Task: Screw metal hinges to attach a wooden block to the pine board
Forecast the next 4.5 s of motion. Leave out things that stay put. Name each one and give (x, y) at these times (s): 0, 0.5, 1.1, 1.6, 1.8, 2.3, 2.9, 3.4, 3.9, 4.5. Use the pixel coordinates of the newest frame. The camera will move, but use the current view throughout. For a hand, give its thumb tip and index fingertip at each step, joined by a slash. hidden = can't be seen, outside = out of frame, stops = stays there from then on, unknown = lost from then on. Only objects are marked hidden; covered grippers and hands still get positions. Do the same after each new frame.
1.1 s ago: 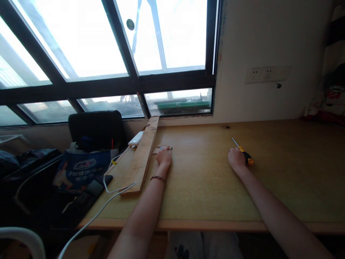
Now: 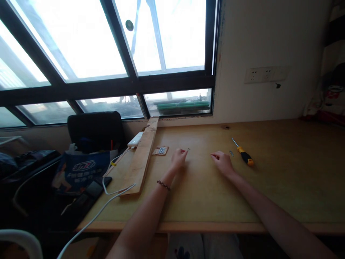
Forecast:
small bunch of silver screws: (189, 149) (209, 155) (222, 154) (222, 155) (224, 154) hidden hidden hidden hidden hidden
left hand: (187, 152)/(187, 155) (209, 156)/(208, 159) (209, 162)/(208, 161) (208, 162)/(208, 162) (208, 163)/(208, 162) (208, 163)/(208, 163) stops
right hand: (212, 155)/(210, 156) (208, 157)/(207, 155) (223, 156)/(223, 157) (223, 156)/(225, 157) (224, 154)/(227, 156) (229, 152)/(230, 153) (231, 152)/(228, 150) (231, 152)/(227, 151) (232, 152)/(229, 154) (228, 151)/(225, 150)

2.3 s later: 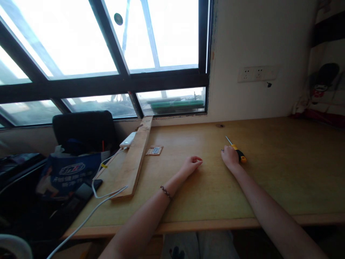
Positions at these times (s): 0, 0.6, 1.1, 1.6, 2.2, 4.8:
long pine board: (137, 154) (137, 154) (137, 154) (137, 154) (137, 154) (190, 153)
left hand: (202, 162)/(202, 162) (202, 162)/(203, 163) (202, 163)/(203, 163) (203, 163)/(203, 164) (203, 162)/(203, 165) (184, 155)/(187, 159)
right hand: (223, 150)/(224, 151) (225, 150)/(222, 149) (225, 151)/(221, 150) (226, 150)/(223, 152) (222, 149)/(219, 148) (194, 158)/(193, 152)

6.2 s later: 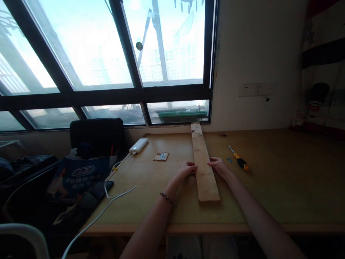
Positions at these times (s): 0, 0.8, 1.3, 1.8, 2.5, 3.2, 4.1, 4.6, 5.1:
long pine board: (203, 160) (202, 158) (202, 156) (202, 156) (200, 152) stops
small wooden block: (161, 157) (161, 157) (164, 155) (174, 157) (192, 160) (193, 158) (192, 159) (182, 145) (186, 146)
metal hinge: (163, 156) (163, 156) (165, 155) (175, 156) (193, 159) (202, 159) (207, 160) (215, 158) (199, 143)
left hand: (199, 167)/(198, 167) (199, 163)/(198, 159) (168, 154)/(162, 152) unknown
right hand: (207, 164)/(205, 159) (207, 159)/(207, 157) (208, 159)/(209, 156) (208, 159)/(210, 156) (200, 160)/(199, 159) (201, 160)/(202, 157) (203, 159)/(204, 160) (210, 154)/(211, 154) (196, 144)/(199, 141)

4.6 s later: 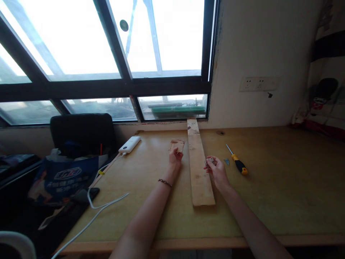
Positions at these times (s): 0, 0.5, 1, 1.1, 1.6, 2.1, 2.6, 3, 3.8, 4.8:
metal hinge: (212, 163) (194, 143) (191, 144) (190, 145) stops
small silver screw: hidden hidden hidden hidden hidden hidden hidden hidden (224, 160) (203, 148)
left hand: (178, 148)/(177, 148) (184, 148)/(183, 147) (187, 149)/(186, 148) stops
right hand: (207, 159)/(208, 158) (192, 146)/(195, 142) (189, 147)/(191, 144) (189, 147)/(191, 144) (188, 147)/(190, 144) (191, 146)/(191, 145) (191, 146)/(192, 145) (206, 148)/(206, 147) (226, 160)/(226, 162) (202, 147)/(203, 148)

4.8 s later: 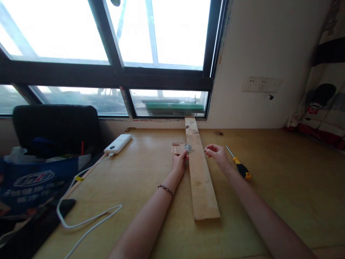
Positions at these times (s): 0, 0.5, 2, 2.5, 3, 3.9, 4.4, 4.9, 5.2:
small silver screw: (205, 150) hidden hidden hidden hidden (227, 164) (203, 151) (190, 145) hidden
right hand: (205, 150)/(205, 150) (188, 144)/(187, 143) unknown

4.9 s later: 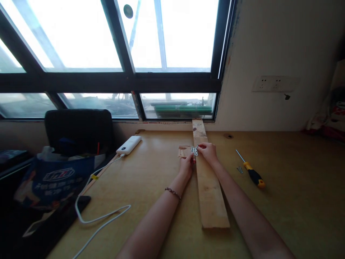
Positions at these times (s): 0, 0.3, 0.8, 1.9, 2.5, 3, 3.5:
left hand: (194, 153)/(193, 152) (194, 153)/(193, 152) (194, 153)/(192, 152) (194, 153)/(193, 151) (180, 152)/(178, 151) (183, 155)/(183, 153) (186, 156)/(184, 156)
right hand: (198, 147)/(197, 147) (197, 149)/(196, 148) (197, 147)/(195, 147) (194, 160)/(193, 140) stops

